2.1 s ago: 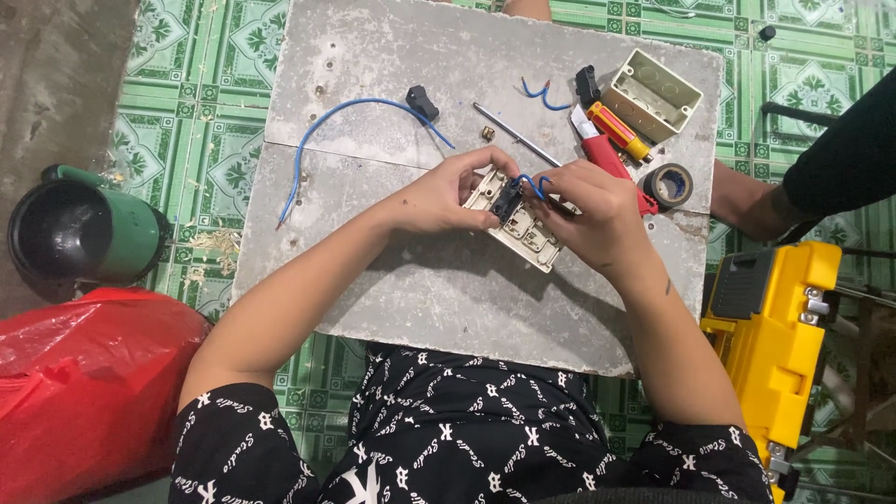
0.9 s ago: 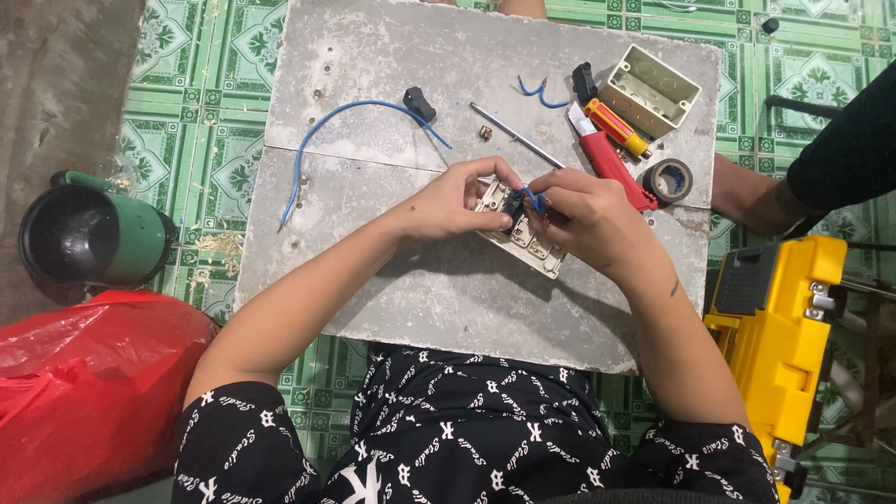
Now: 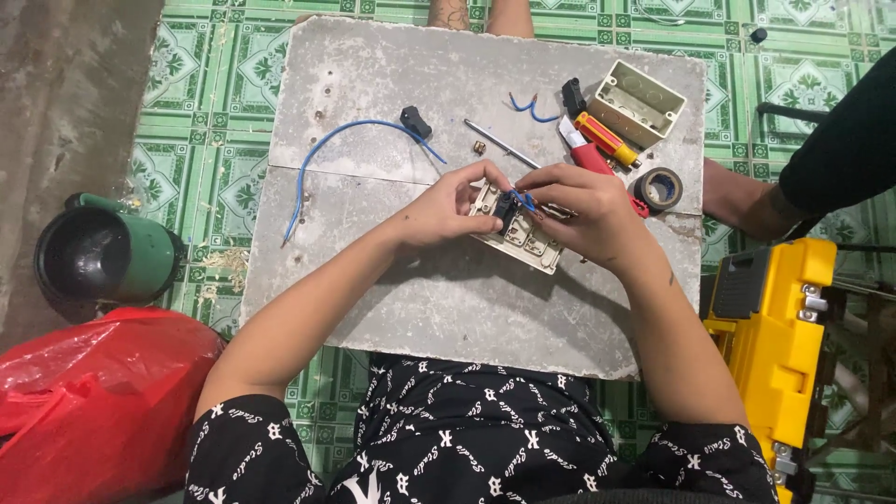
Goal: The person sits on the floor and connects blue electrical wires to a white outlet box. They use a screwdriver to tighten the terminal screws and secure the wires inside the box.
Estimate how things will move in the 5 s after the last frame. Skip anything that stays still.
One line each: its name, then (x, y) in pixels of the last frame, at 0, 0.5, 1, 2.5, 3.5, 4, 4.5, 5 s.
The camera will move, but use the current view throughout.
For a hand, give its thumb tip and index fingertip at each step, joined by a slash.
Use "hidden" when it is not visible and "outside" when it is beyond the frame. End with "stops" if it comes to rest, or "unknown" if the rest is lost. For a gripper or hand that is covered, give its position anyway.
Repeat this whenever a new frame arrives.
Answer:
white outlet plate with black terminal block: (518, 227) (508, 202) (494, 178) (514, 228) (505, 236) (497, 233) (506, 244) (508, 244)
short blue wire: (524, 199) (502, 169) (485, 147) (524, 206) (522, 219) (513, 214) (514, 221) (515, 222)
metal screwdriver shaft: (512, 151) (512, 153) (512, 150) (568, 131) (560, 197) (545, 195) (560, 187) (538, 199)
left hand: (496, 223)/(502, 187) (486, 205)/(489, 166) (473, 182)/(472, 146) (498, 226)/(507, 202) (494, 238)/(508, 209) (482, 231)/(494, 204) (482, 260)/(496, 216) (481, 254)/(498, 218)
right hand: (523, 205)/(524, 204) (557, 160)/(550, 156) (549, 174)/(552, 166) (631, 57)/(610, 80) (573, 164)/(568, 168) (551, 173)/(555, 171) (577, 166)/(570, 168) (548, 186)/(552, 184)

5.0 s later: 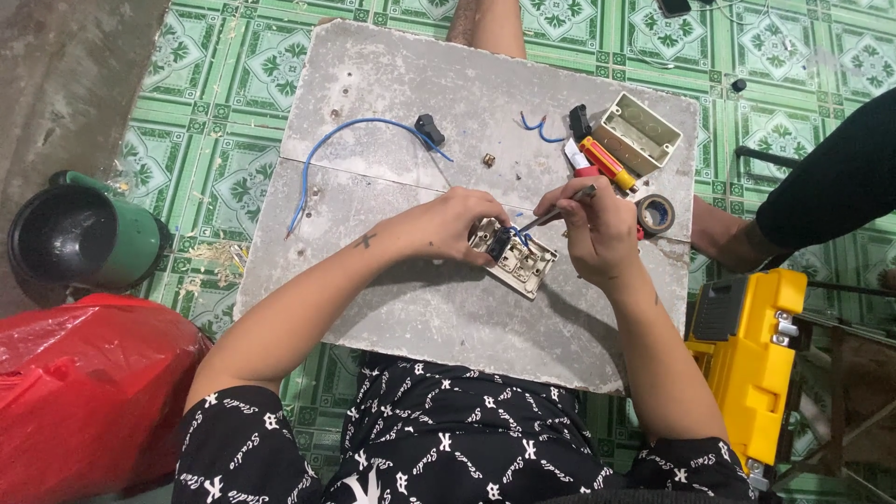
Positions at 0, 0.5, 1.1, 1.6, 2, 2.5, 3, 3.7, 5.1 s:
metal screwdriver shaft: (552, 213) (551, 210) (549, 211) (539, 214) (534, 218) (533, 217) (531, 223) (531, 225) (534, 218)
right hand: (561, 201)/(564, 200) (559, 199)/(559, 197) (557, 199)/(559, 196) (538, 206)/(552, 170) (543, 205)/(553, 168) (546, 207)/(546, 169) (523, 213)/(534, 195) (529, 210)/(537, 199) (533, 203)/(533, 187)

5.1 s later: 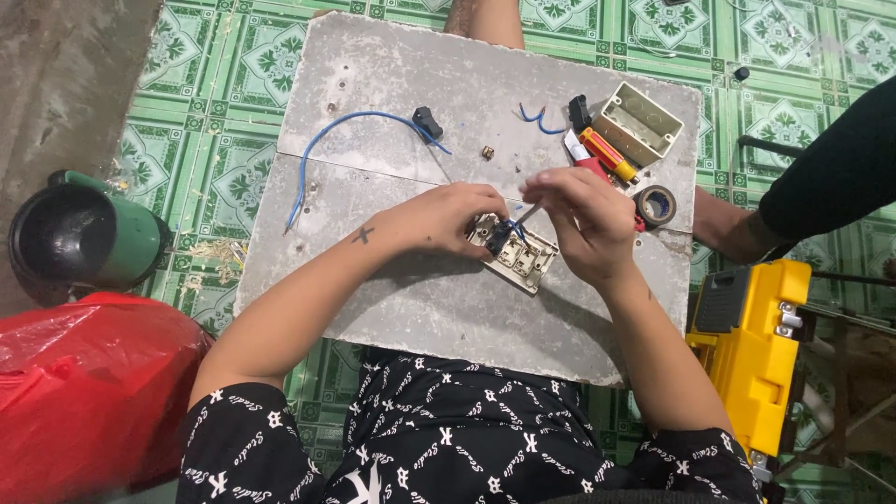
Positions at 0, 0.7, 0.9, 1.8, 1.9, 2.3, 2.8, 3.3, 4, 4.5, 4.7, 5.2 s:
right hand: (531, 195)/(531, 179) (533, 198)/(535, 189) (536, 200)/(546, 191) (536, 193)/(545, 181) (543, 191)/(541, 180) (538, 200)/(552, 189) (543, 198)/(546, 178) (549, 189)/(543, 163) (540, 194)/(535, 174) (532, 205)/(536, 181) (542, 199)/(534, 172) (526, 210)/(530, 191)

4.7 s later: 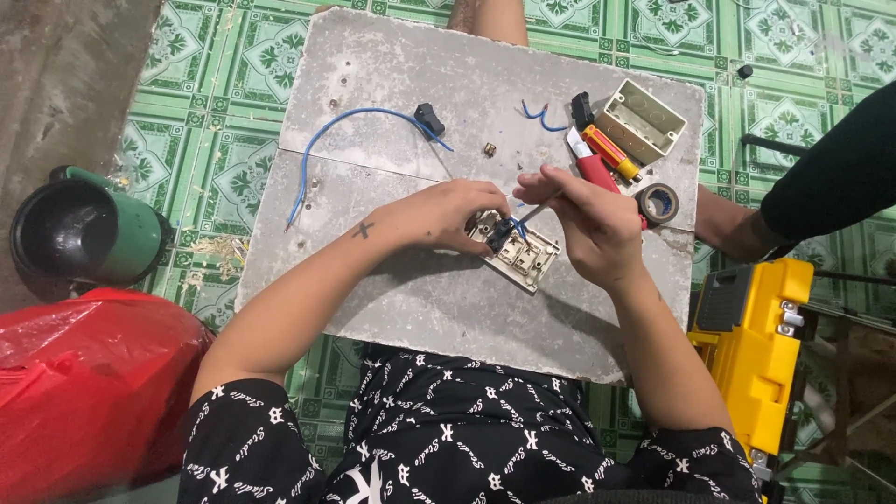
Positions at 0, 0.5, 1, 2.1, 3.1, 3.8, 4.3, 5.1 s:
right hand: (545, 196)/(537, 168) (529, 207)/(533, 188) (539, 202)/(550, 196) (535, 202)/(533, 191) (529, 210)/(538, 198) (530, 208)/(529, 203) (540, 202)/(554, 171) (534, 209)/(552, 198)

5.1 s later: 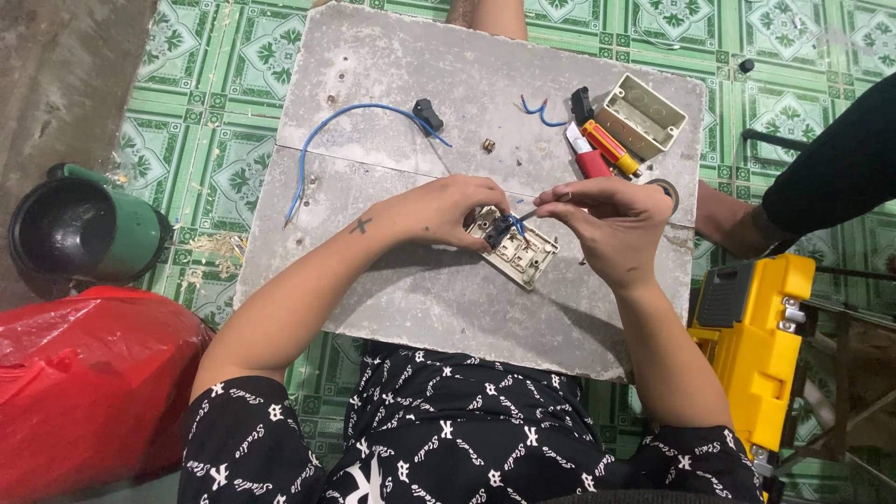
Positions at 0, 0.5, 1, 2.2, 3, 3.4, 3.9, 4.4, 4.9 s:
right hand: (533, 205)/(551, 193) (545, 200)/(546, 181) (536, 205)/(556, 181) (541, 195)/(539, 192) (538, 204)/(559, 194) (540, 199)/(541, 187) (537, 208)/(544, 203) (547, 195)/(531, 185) (546, 198)/(549, 193)

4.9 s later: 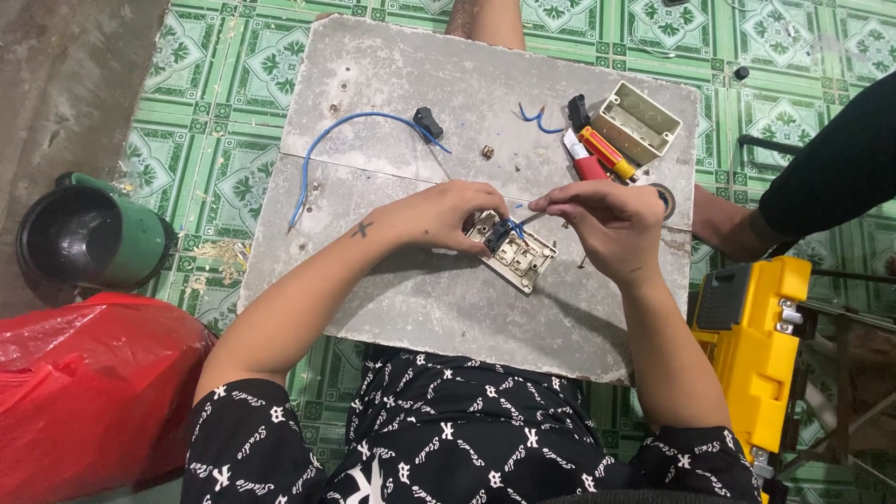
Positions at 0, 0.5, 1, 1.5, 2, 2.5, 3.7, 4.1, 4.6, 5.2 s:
right hand: (544, 202)/(547, 197) (551, 194)/(542, 174) (543, 204)/(557, 193) (547, 202)/(538, 182) (536, 211)/(552, 199) (542, 204)/(566, 169) (548, 190)/(542, 174) (543, 197)/(558, 194) (550, 185)/(541, 164) (539, 196)/(557, 187)

